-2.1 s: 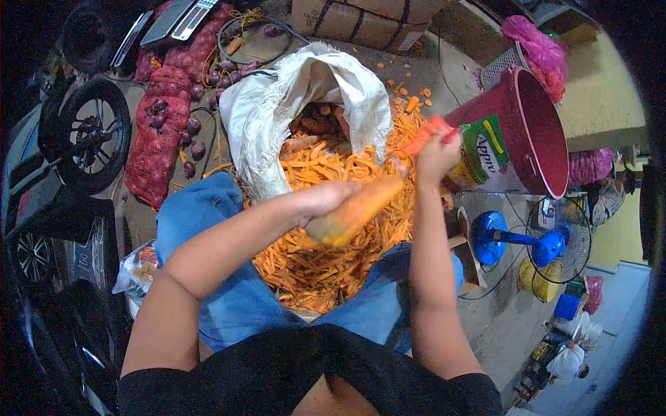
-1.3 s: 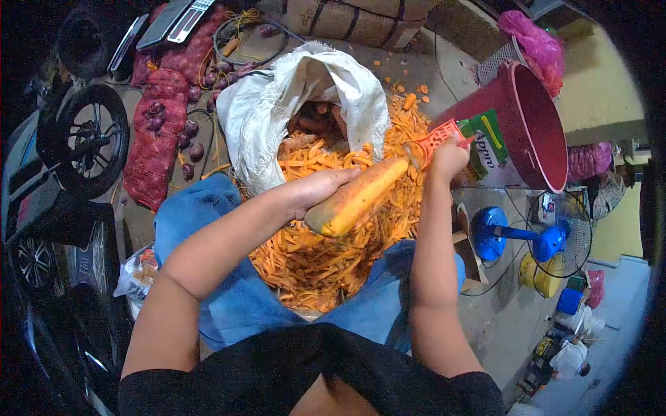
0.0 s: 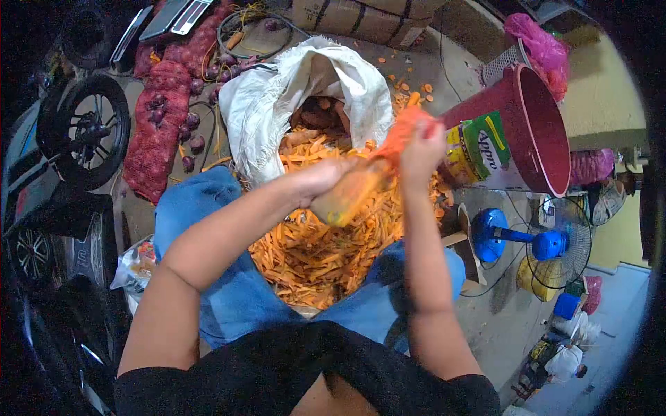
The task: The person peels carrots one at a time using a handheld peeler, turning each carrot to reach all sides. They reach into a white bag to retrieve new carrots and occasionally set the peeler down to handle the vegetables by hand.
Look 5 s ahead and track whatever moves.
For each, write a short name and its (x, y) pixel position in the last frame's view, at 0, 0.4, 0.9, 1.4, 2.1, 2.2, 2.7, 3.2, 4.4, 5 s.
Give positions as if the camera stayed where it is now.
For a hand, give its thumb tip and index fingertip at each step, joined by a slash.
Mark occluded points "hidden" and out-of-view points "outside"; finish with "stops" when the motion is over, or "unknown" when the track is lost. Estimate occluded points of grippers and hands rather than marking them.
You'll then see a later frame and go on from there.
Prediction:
large carrot: (352, 192) (341, 186) (342, 200) (355, 197) (335, 169) (336, 167) (336, 157) (342, 156) (358, 212) (342, 188)
orange plastic peeler: (400, 137) (375, 147) (353, 163) (449, 138) (397, 137) (386, 139) (401, 136) (363, 151) (401, 133) (431, 131)
red-handled knife: (431, 128) (434, 126) (398, 136) (482, 139) (442, 127) (428, 128) (441, 126) (413, 127) (432, 128) (476, 128)
left hand: (359, 159)/(372, 177) (351, 149)/(369, 165) (357, 156)/(371, 164) (362, 170)/(374, 180) (345, 139)/(354, 152) (343, 136)/(355, 147) (336, 130)/(352, 142) (332, 140)/(357, 144) (357, 188)/(369, 203) (354, 201)/(351, 177)
right hand: (420, 119)/(423, 122) (404, 119)/(399, 120) (372, 132)/(372, 131) (469, 131)/(465, 135) (422, 117)/(416, 118) (408, 121)/(402, 125) (420, 117)/(409, 123) (388, 122)/(375, 128) (422, 120)/(417, 129) (457, 117)/(445, 120)

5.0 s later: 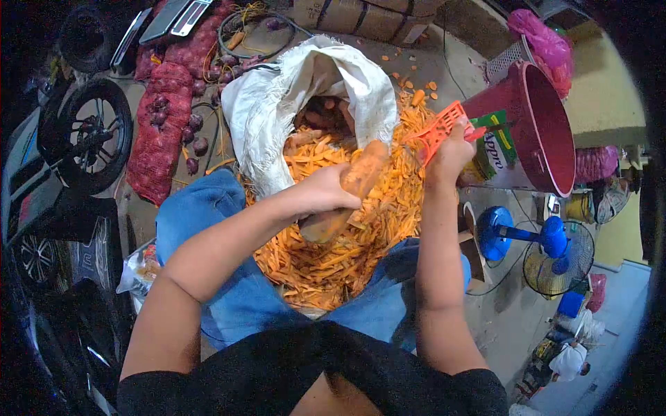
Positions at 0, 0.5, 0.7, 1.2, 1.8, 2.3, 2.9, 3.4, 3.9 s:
large carrot: (349, 192) (350, 186) (349, 178) (345, 174) (355, 202) (350, 185) (366, 201) (362, 209) (359, 177)
orange plastic peeler: (438, 133) (428, 136) (419, 132) (367, 161) (442, 138) (435, 134) (446, 137) (446, 138) (425, 141)
red-handled knife: (483, 130) (474, 129) (466, 126) (422, 132) (482, 138) (477, 130) (488, 138) (489, 142) (472, 131)
left hand: (360, 206)/(357, 181) (360, 153)/(365, 174) (353, 146)/(365, 165) (346, 146)/(371, 154) (365, 170)/(378, 187) (355, 148)/(371, 164) (380, 196)/(384, 186) (372, 195)/(386, 206) (363, 147)/(380, 165)
right hand: (464, 118)/(452, 122) (455, 119)/(448, 122) (448, 115)/(440, 117) (393, 126)/(383, 132) (465, 129)/(454, 137) (458, 118)/(451, 126) (469, 124)/(459, 132) (466, 126)/(453, 125) (448, 122)/(436, 121)

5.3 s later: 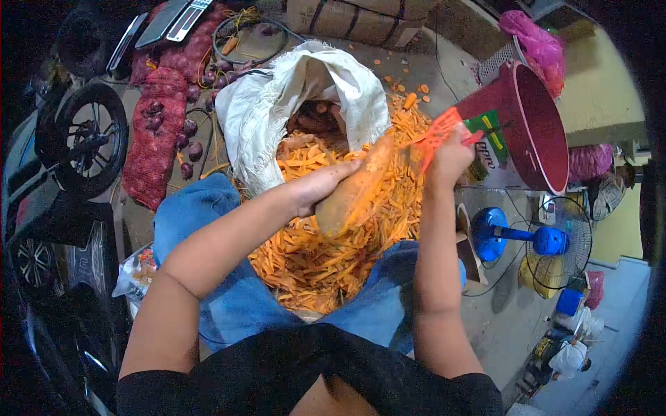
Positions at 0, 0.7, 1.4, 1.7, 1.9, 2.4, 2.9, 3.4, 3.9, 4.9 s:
large carrot: (355, 189) (342, 192) (341, 203) (361, 197) (344, 183) (352, 180) (353, 185) (356, 192) (352, 169) (341, 179)
orange plastic peeler: (436, 135) (362, 163) (355, 169) (443, 140) (369, 160) (391, 150) (425, 139) (448, 140) (366, 158) (352, 164)
red-handled knife: (480, 134) (424, 144) (394, 148) (482, 140) (425, 137) (447, 134) (476, 134) (488, 144) (416, 132) (406, 134)
left hand: (361, 162)/(373, 182) (354, 158)/(368, 173) (353, 157)/(370, 170) (360, 168)/(372, 180) (350, 154)/(369, 172) (357, 159)/(370, 176) (355, 162)/(368, 182) (358, 166)/(369, 177) (343, 154)/(362, 161) (341, 154)/(361, 163)
right hand: (460, 125)/(451, 124) (396, 134)/(391, 137) (384, 139)/(380, 144) (467, 131)/(460, 135) (400, 131)/(394, 135) (420, 127)/(413, 129) (452, 125)/(443, 126) (473, 131)/(462, 133) (391, 123)/(384, 130) (377, 126)/(378, 130)

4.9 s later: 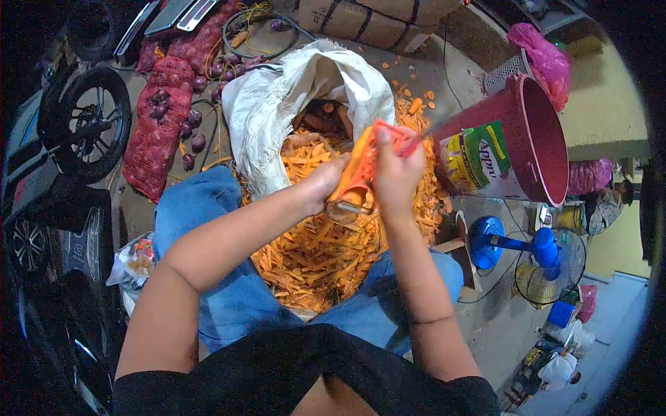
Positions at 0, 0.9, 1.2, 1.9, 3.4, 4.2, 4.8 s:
large carrot: (350, 179) (359, 203) (356, 190) (371, 207) (356, 179) (362, 202) (365, 201)
orange plastic peeler: (364, 164) (452, 149) (428, 145) (451, 140) (393, 152) (426, 144) (439, 142)
red-handled knife: (418, 138) (492, 156) (482, 141) (489, 144) (456, 139) (468, 139) (482, 140)
left hand: (351, 154)/(369, 164) (361, 181)/(372, 202) (361, 172)/(367, 188) (372, 184)/(380, 201) (360, 160)/(374, 177) (366, 172)/(377, 192) (366, 183)/(375, 201)
right hand: (392, 129)/(392, 133) (471, 140)/(468, 144) (451, 125)/(446, 126) (474, 136)/(474, 138) (419, 129)/(415, 129) (453, 128)/(451, 129) (466, 130)/(463, 134)

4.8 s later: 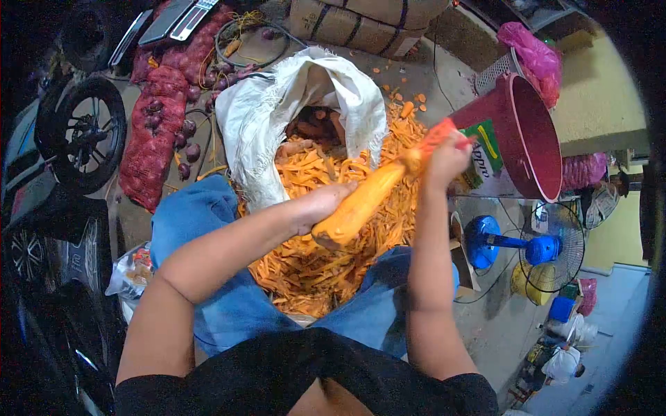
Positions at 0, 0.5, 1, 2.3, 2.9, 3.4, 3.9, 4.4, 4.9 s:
large carrot: (358, 205) (346, 205) (340, 203) (347, 211) (333, 198) (350, 190) (354, 199) (360, 209) (349, 204)
orange plastic peeler: (430, 144) (386, 158) (355, 173) (395, 148) (353, 171) (414, 144) (435, 143) (442, 145) (396, 142)
red-handled knife: (471, 140) (430, 141) (403, 144) (439, 137) (413, 137) (471, 136) (478, 144) (481, 146) (437, 135)
left hand: (358, 187)/(368, 205) (355, 174)/(366, 191) (350, 157)/(367, 172) (358, 172)/(374, 186) (347, 156)/(369, 170) (355, 166)/(371, 185) (356, 172)/(368, 195) (360, 183)/(373, 203) (354, 177)/(367, 200)
right hand: (456, 131)/(453, 135) (413, 132)/(412, 134) (381, 139)/(381, 143) (423, 123)/(421, 131) (378, 137)/(375, 140) (437, 125)/(431, 127) (456, 134)/(450, 136) (464, 133)/(458, 135) (426, 120)/(423, 125)

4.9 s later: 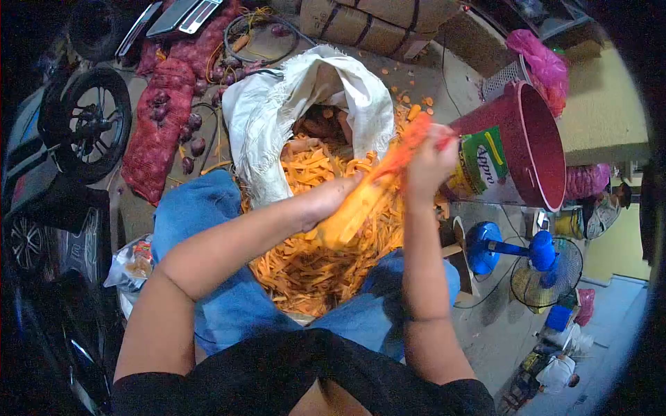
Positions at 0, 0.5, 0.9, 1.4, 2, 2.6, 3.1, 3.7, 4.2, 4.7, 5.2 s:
large carrot: (357, 205) (346, 204) (356, 188) (365, 207) (366, 210) (358, 152) (360, 157) (344, 142) (362, 165) (362, 183) (360, 151)
orange plastic peeler: (407, 145) (366, 173) (421, 155) (455, 150) (449, 146) (388, 182) (385, 189) (344, 211) (382, 209) (381, 205) (384, 201)
red-handled knife: (447, 139) (420, 153) (481, 145) (500, 157) (491, 151) (401, 146) (397, 152) (375, 146) (427, 163) (417, 153) (391, 163)
left hand: (363, 178)/(374, 201) (358, 160)/(377, 173) (363, 171)/(373, 191) (369, 183)/(378, 203) (369, 189)/(381, 207) (357, 173)/(341, 150) (360, 181)/(349, 154) (357, 152)/(362, 129) (348, 164)/(350, 133) (344, 207)/(340, 181) (356, 182)/(348, 150)
right hand: (437, 124)/(433, 129) (397, 142)/(393, 146) (451, 131)/(443, 134) (479, 142)/(471, 145) (473, 136)/(467, 138) (394, 154)/(397, 154) (388, 159)/(385, 160) (344, 167)/(338, 167) (406, 169)/(394, 171) (394, 158)/(389, 160) (388, 179)/(389, 173)

